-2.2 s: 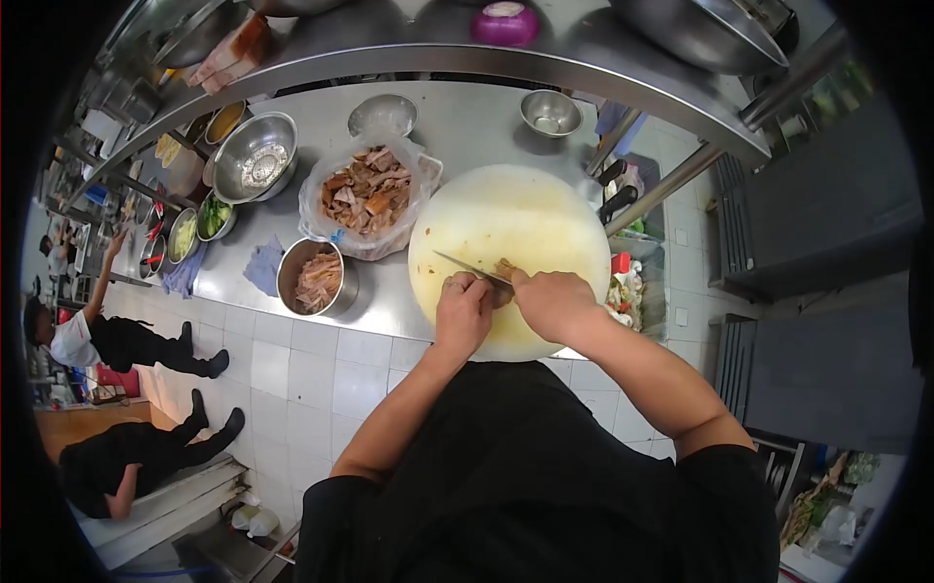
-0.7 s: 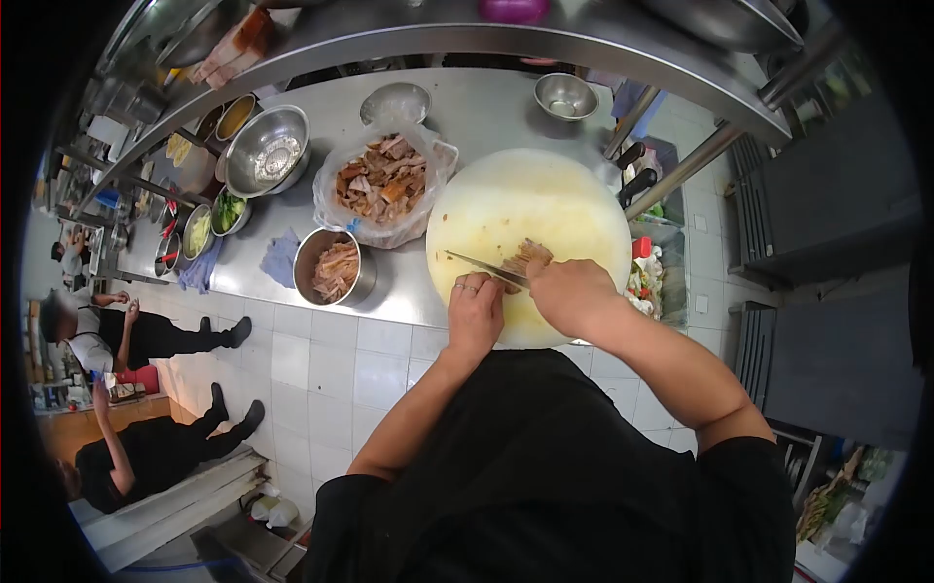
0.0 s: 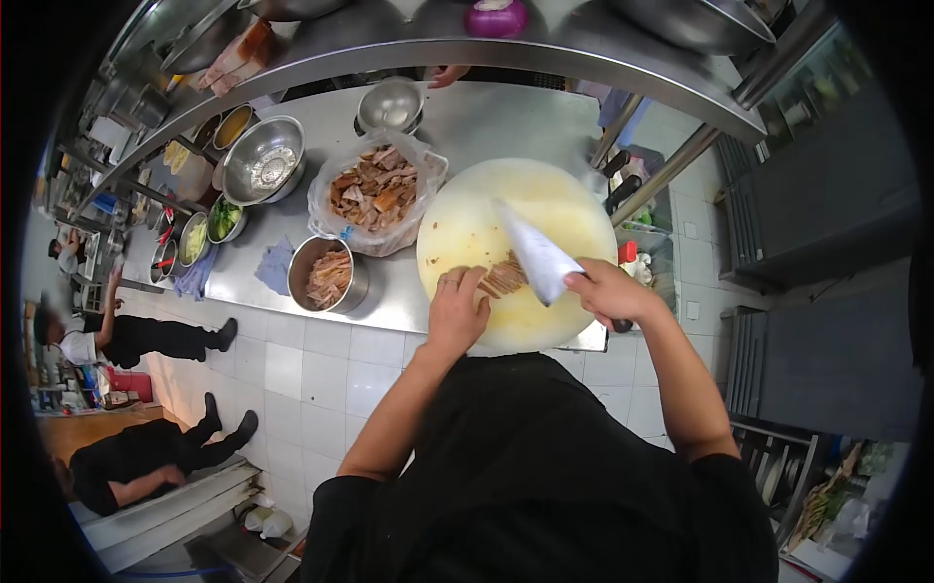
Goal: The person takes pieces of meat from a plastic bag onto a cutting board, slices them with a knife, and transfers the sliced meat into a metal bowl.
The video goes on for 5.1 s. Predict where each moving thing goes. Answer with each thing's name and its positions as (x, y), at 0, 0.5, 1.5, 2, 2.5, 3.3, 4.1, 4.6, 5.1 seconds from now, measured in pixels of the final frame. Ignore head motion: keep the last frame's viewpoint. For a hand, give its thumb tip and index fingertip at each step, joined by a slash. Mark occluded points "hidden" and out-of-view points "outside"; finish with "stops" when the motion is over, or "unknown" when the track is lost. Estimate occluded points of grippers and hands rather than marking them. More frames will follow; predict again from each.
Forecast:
chef's knife with black handle: (546, 262) (528, 294) (512, 267) (519, 258) (509, 260) (538, 242) (516, 257) (503, 258) (502, 265)
piece of cooked meat: (502, 278) (515, 255) hidden hidden hidden hidden hidden hidden hidden
left hand: (480, 297)/(483, 272) (500, 282)/(524, 241) (369, 195)/(371, 175) (381, 169)/(380, 167) (385, 162)/(384, 158) (500, 292)/(497, 273) (493, 279)/(495, 263) (492, 282)/(491, 270) (490, 283)/(488, 273)
right hand: (568, 278)/(572, 286) (532, 313)/(538, 315) (517, 301)/(521, 298) (520, 297)/(524, 293) (517, 298)/(522, 293) (569, 273)/(568, 256) (548, 271)/(562, 259) (535, 272)/(550, 263) (534, 282)/(551, 271)

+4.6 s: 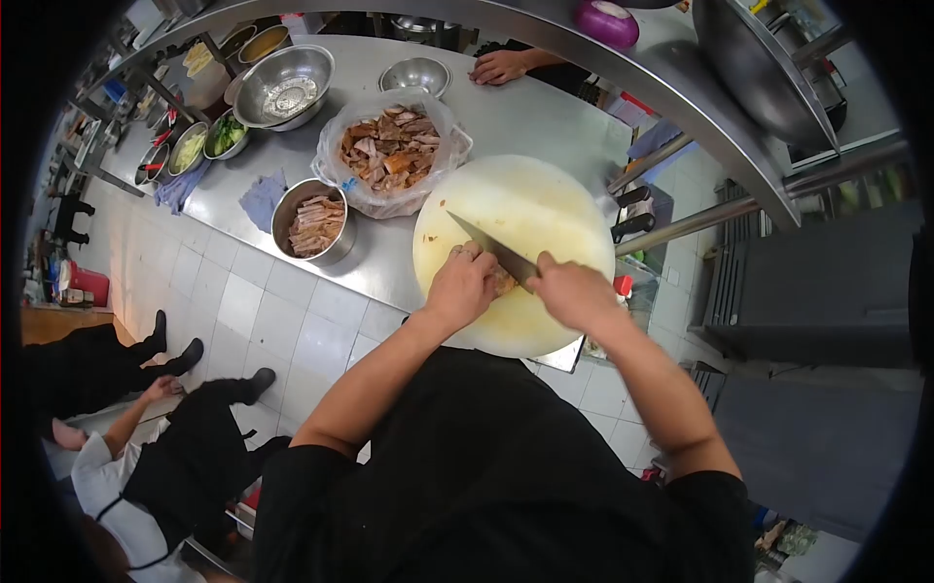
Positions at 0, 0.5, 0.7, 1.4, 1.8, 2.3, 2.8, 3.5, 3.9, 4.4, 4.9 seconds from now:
chef's knife with black handle: (506, 258) (504, 265) (505, 252) (493, 265) (491, 269) (494, 264) (480, 267) (488, 273) (483, 274) stops
left hand: (487, 277)/(490, 266) (484, 278)/(485, 268) (484, 278)/(485, 272) (477, 276)/(480, 270) (476, 280)/(479, 273) (476, 283)/(477, 279) (473, 287)/(475, 282) (466, 287)/(472, 282) (465, 285)/(470, 279) (460, 285)/(467, 280) (458, 282)/(465, 278)
right hand: (535, 281)/(552, 276) (532, 291)/(552, 285) (534, 283)/(550, 276) (521, 289)/(540, 279) (521, 300)/(542, 291) (521, 286)/(538, 279) (506, 297)/(525, 289) (515, 305)/(535, 290) (507, 310)/(531, 301) (508, 306)/(530, 300) (503, 304)/(525, 297)

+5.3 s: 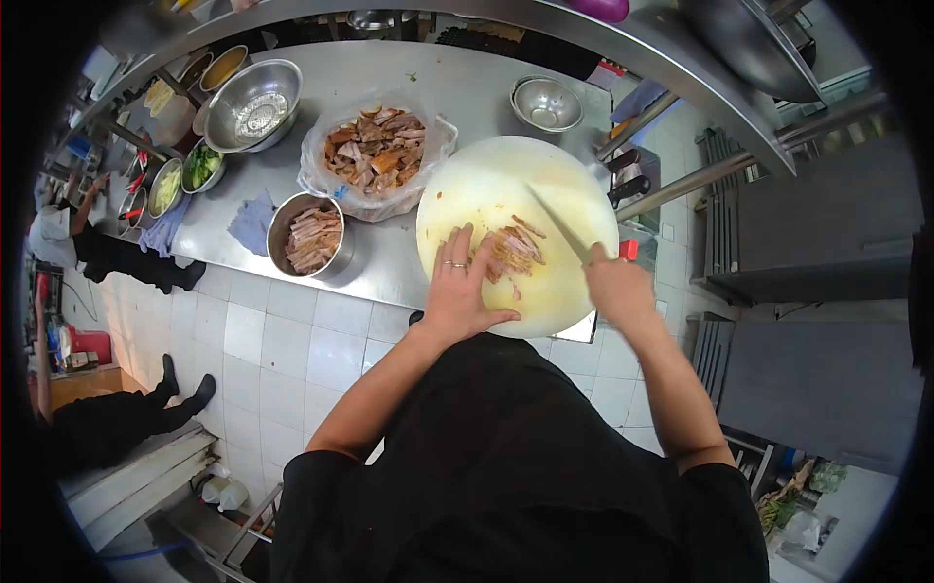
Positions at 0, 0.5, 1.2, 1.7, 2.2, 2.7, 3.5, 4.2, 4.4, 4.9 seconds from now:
chef's knife with black handle: (568, 233) (543, 272) (357, 225) (547, 265) (541, 262) (544, 261) (530, 256) (507, 248) stops
piece of cooked meat: (511, 252) (508, 260) (306, 227) hidden hidden hidden hidden hidden hidden hidden
left hand: (511, 306)/(493, 239) (533, 293)/(522, 239) (312, 204)/(297, 203) (403, 116)/(404, 113) (391, 160)/(388, 155) (510, 271)/(512, 252) (504, 270)/(509, 261) (498, 279)/(499, 270) (498, 290)/(497, 278) (493, 288)/(494, 273)
right hand: (583, 271)/(598, 266) (557, 301)/(557, 311) (374, 254)/(381, 260) (546, 302)/(541, 308) (544, 298)/(542, 303) (568, 290)/(570, 278) (576, 290)/(571, 282) (542, 271)/(550, 262) (536, 274)/(545, 265) (533, 269)/(538, 257)

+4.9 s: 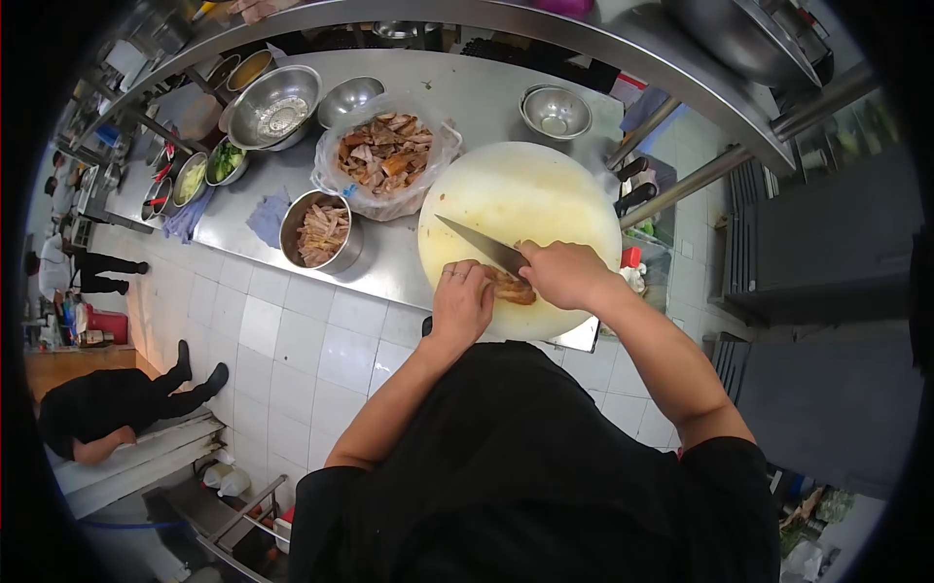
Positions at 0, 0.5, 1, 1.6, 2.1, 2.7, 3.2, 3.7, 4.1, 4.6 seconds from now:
chef's knife with black handle: (495, 251) (502, 252) (499, 261) (504, 278) (508, 281) (507, 286) (586, 256) (553, 267) (590, 278) (392, 237)
piece of cooked meat: (511, 287) (516, 293) (512, 279) (512, 276) (513, 273) (512, 274) (521, 263) (536, 270) (551, 270) (366, 234)
left hand: (488, 288)/(489, 273) (511, 310)/(511, 295) (505, 298)/(503, 288) (502, 298)/(502, 293) (501, 300)/(503, 296) (498, 306)/(502, 301) (457, 258)/(459, 249) (551, 271)/(524, 234) (554, 273)/(529, 235) (365, 216)/(351, 191)
right hand: (525, 269)/(532, 258) (523, 274)/(531, 266) (539, 277)/(544, 264) (556, 297)/(556, 289) (560, 294)/(556, 291) (548, 298)/(551, 287) (605, 274)/(604, 284) (568, 290)/(571, 301) (606, 304)/(605, 312) (403, 270)/(409, 273)

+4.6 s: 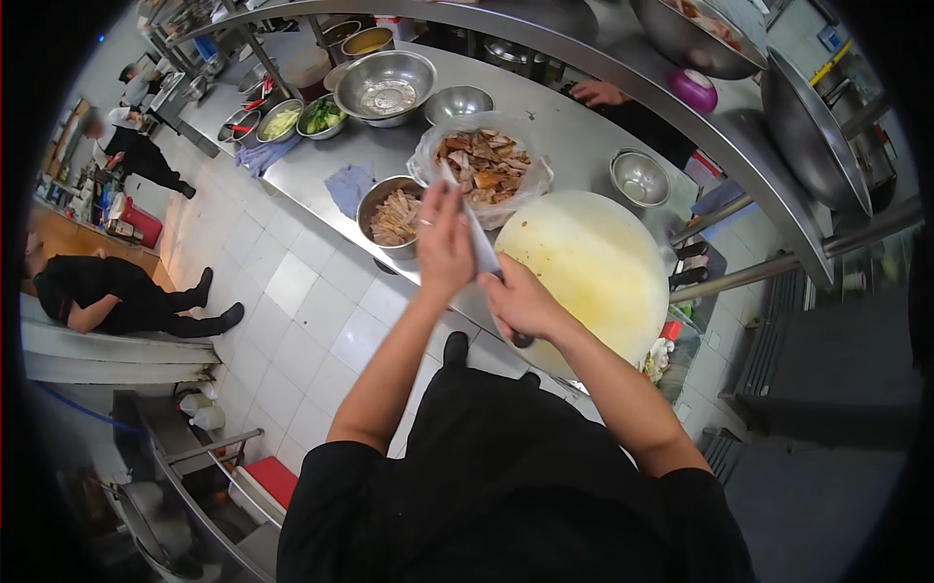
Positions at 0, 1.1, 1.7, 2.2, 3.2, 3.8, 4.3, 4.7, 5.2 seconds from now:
chef's knife with black handle: (479, 245) (605, 299) (604, 298) (617, 308) (600, 325) (578, 299) (583, 299) (574, 301) (569, 296)
piece of cooked meat: hidden hidden (493, 150) (568, 307) stops
left hand: (460, 217)/(455, 190) (515, 169)/(516, 166) (486, 145)/(489, 145) (548, 320)/(562, 317) (556, 311)/(563, 299) (556, 308)/(564, 300) (554, 307)/(560, 301) (550, 310)/(556, 303) (548, 310)/(552, 304)
right hand: (480, 278)/(483, 282) (595, 334)/(594, 332) (593, 335)/(594, 333) (611, 362)/(621, 337) (620, 368)/(628, 358) (603, 340)/(607, 329) (606, 330)/(617, 324) (594, 335)/(606, 334) (600, 323)/(605, 320)

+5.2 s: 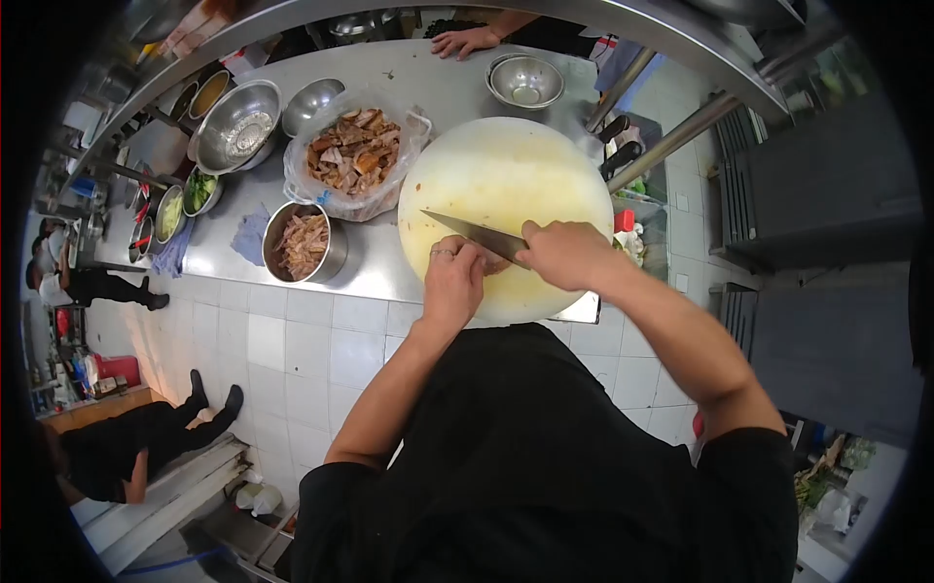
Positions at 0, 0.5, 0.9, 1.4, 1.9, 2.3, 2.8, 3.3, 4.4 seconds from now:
chef's knife with black handle: (490, 240) (482, 246) (475, 247) (478, 246) (502, 237) (535, 260) (341, 229) (484, 209) (515, 218)
piece of cooked meat: (493, 258) (491, 249) (487, 250) (487, 252) (478, 256) (492, 244) (325, 225) (310, 230) hidden
left hand: (478, 262)/(478, 256) (474, 263)/(475, 260) (472, 269)/(473, 265) (469, 270)/(474, 265) (467, 276)/(469, 270) (478, 274)/(500, 222) (318, 248)/(316, 201) (307, 230)/(308, 224) (351, 138)/(354, 126)
right hand: (535, 254)/(542, 247) (516, 269)/(532, 253) (512, 275)/(531, 258) (516, 261)/(519, 242) (533, 254)/(541, 261) (548, 294)/(552, 293) (357, 252)/(368, 252) (497, 248)/(499, 250) (523, 259)/(528, 262)

